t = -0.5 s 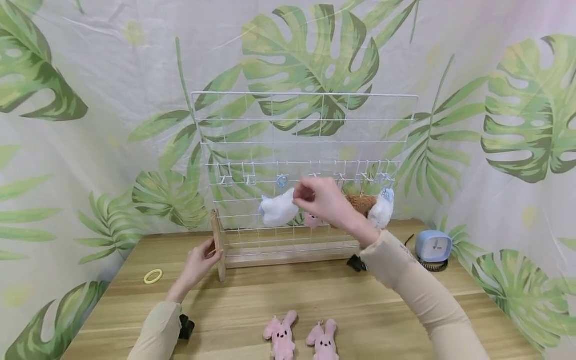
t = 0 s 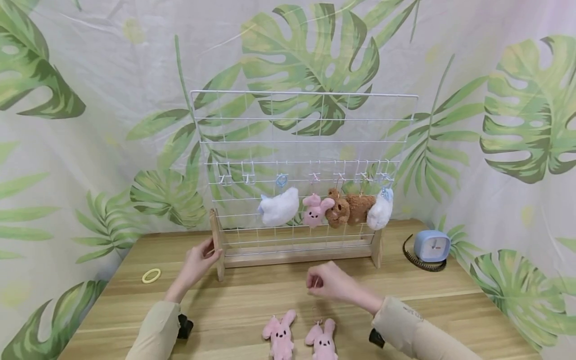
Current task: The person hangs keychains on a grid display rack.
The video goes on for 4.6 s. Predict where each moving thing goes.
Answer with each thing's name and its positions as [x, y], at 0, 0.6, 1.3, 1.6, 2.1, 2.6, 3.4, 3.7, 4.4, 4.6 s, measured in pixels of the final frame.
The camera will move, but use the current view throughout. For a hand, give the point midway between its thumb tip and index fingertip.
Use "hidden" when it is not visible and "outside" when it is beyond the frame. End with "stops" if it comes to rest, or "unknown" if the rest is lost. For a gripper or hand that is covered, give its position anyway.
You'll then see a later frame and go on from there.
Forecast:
pink bunny keychain: [323, 341] [323, 341] [324, 341] [323, 339] [295, 277] [257, 242] [248, 215] stops
right hand: [299, 287] [305, 304] [308, 297] [308, 293] [288, 249] [249, 206] [233, 176] [237, 175] [245, 193] [253, 234]

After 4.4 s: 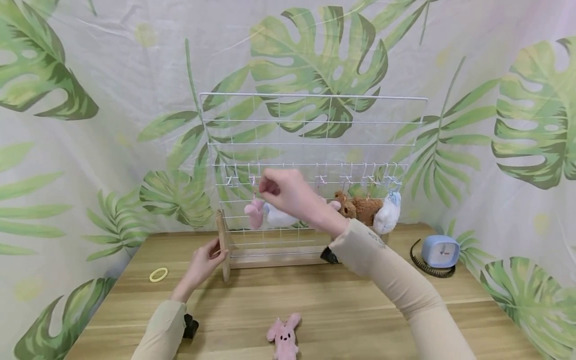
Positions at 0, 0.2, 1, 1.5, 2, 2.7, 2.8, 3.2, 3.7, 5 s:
pink bunny keychain: [285, 338] [285, 338] [285, 338] [284, 341] [285, 341] [267, 282] [264, 276] [242, 239] [230, 224] [236, 220]
right hand: [252, 195] [259, 235] [277, 317] [278, 318] [275, 299] [261, 254] [256, 240] [231, 205] [217, 181] [240, 198]

